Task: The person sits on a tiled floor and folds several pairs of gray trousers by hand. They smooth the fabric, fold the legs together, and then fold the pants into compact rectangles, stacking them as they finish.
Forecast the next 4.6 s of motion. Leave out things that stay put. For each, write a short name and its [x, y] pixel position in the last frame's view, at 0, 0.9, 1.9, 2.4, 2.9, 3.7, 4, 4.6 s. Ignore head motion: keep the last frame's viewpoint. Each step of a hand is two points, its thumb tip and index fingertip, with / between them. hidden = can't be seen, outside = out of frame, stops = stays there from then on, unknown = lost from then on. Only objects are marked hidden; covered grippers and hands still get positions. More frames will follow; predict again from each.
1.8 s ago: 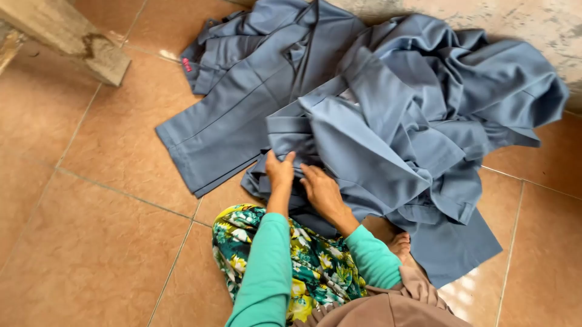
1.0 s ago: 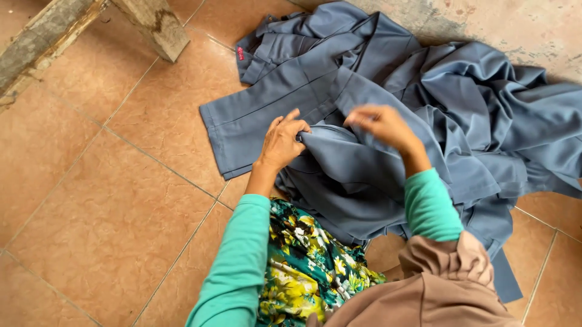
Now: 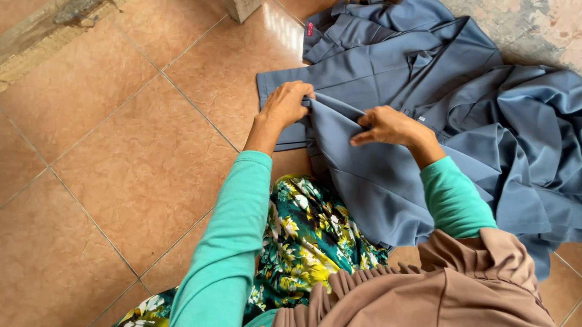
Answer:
gray trousers: [382, 168] [300, 120] [144, 224] [132, 240] [91, 276] [107, 249] [75, 219] [113, 253]
left hand: [303, 107]/[309, 103] [169, 171]/[172, 176] [117, 263]/[167, 261] [98, 284]/[127, 266] [56, 319]/[83, 303] [84, 242]/[118, 227] [36, 225]/[65, 206] [82, 304]/[105, 307]
right hand: [352, 144]/[369, 139] [306, 143]/[312, 145] [180, 241]/[182, 237] [220, 212]/[226, 210] [202, 212]/[205, 213] [225, 196]/[225, 189] [210, 149]/[194, 149] [235, 211]/[219, 211]

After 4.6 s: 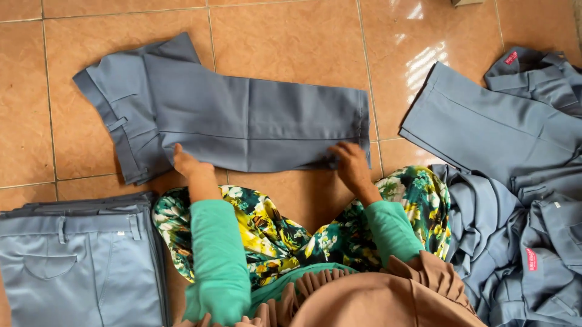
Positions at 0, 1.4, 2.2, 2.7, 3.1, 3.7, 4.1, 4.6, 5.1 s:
gray trousers: [223, 118] [221, 113] [224, 115] [223, 113] [224, 112] [228, 113] [276, 110] [280, 110] [254, 107]
left hand: [171, 142]/[175, 157] [272, 168]/[274, 146] [302, 118]/[305, 102] [302, 103]/[300, 84] [256, 93]/[247, 75] [264, 125]/[257, 114] [330, 124]/[327, 118] [377, 112]/[383, 112] [297, 103]/[315, 101]
right hand: [342, 158]/[331, 148] [347, 125]/[356, 119] [329, 120]/[335, 103] [324, 109]/[332, 92] [361, 109]/[372, 91] [359, 123]/[368, 118] [411, 94]/[411, 69] [373, 88]/[387, 50] [310, 100]/[318, 75]

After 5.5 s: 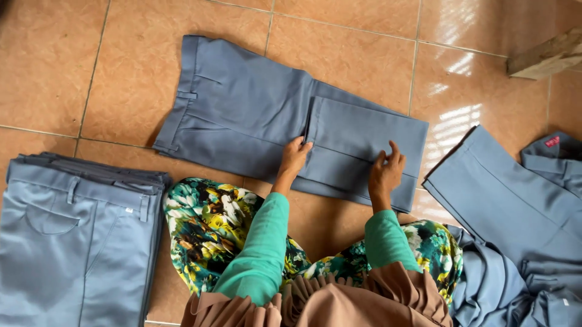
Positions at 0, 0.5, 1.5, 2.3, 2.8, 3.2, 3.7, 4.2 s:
gray trousers: [291, 127] [290, 127] [287, 132] [332, 144] [316, 141] [301, 144] [341, 150] [332, 151]
left hand: [312, 143]/[307, 138] [339, 150]/[342, 135] [341, 127]/[339, 108] [343, 160]/[339, 144] [328, 210]/[332, 195] [318, 205]/[332, 200] [287, 165]/[278, 156] [273, 167]/[262, 161]
right hand: [382, 153]/[389, 144] [361, 153]/[367, 139] [407, 143]/[423, 132] [447, 170]/[458, 149] [352, 129]/[370, 111] [311, 158]/[321, 139] [348, 170]/[359, 152] [346, 186]/[357, 166]

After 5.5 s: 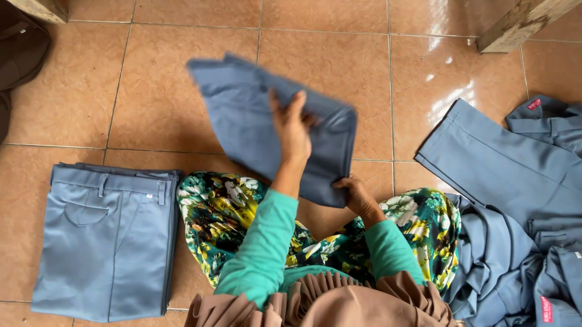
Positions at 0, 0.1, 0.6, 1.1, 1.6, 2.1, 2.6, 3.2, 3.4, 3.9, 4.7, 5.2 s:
gray trousers: [282, 127] [299, 123] [315, 119] [314, 121] [315, 119] [315, 119] [317, 121] [305, 146] [303, 156] [254, 140] [112, 251] [112, 243]
left hand: [302, 96]/[281, 88] [329, 93]/[320, 91] [272, 156]/[269, 159] [259, 161]/[256, 155] [286, 150]/[278, 137] [293, 129]/[289, 114] [324, 177]/[323, 186] [305, 186]/[294, 186] [296, 195]/[285, 191] [205, 198]/[201, 182] [123, 320]/[101, 320] [114, 317]/outside
right hand: [334, 187]/[330, 174] [343, 180]/[340, 168] [353, 168]/[358, 157] [361, 172]/[366, 170] [363, 161]/[371, 149] [334, 150]/[343, 134] [355, 164]/[376, 146] [349, 145]/[354, 150] [359, 137]/[366, 140] [289, 81]/[299, 68] [161, 203]/[176, 175] [166, 181]/[169, 164]

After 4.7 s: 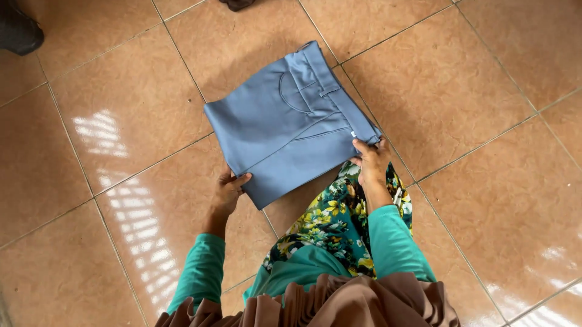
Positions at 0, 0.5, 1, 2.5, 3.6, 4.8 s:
gray trousers: [286, 125] [294, 122] [307, 106] stops
left hand: [254, 173]/[237, 154] [247, 163]/[225, 141] [347, 128]/[345, 107] [476, 211]/[485, 192] outside outside
right hand: [354, 138]/[376, 132] [378, 132]/[392, 124] [353, 130]/[359, 109] [481, 218]/[504, 213] outside outside

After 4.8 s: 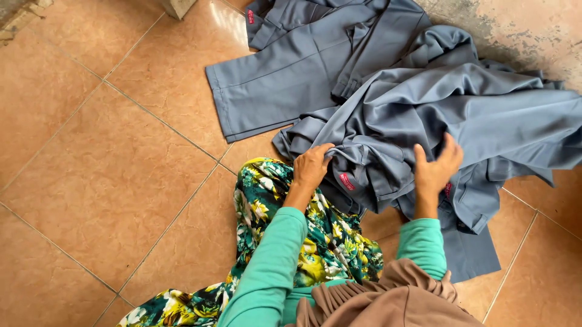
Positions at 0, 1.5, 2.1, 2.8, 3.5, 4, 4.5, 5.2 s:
gray trousers: [427, 127] [310, 121] [306, 127] [316, 125] [290, 130] [175, 189] [135, 233] [109, 262]
left hand: [330, 158]/[332, 147] [227, 179]/[222, 177] [205, 163]/[195, 164] [204, 173]/[196, 172] [177, 182]/[178, 188] [80, 304]/[86, 312] outside/[101, 323] [110, 300]/[98, 320]
right hand: [415, 147]/[438, 136] [226, 124]/[219, 119] [218, 141]/[206, 131] [288, 150]/[270, 149] [239, 156]/[226, 150] [159, 249]/[122, 253] [149, 248]/[134, 252] [202, 217]/[185, 204]

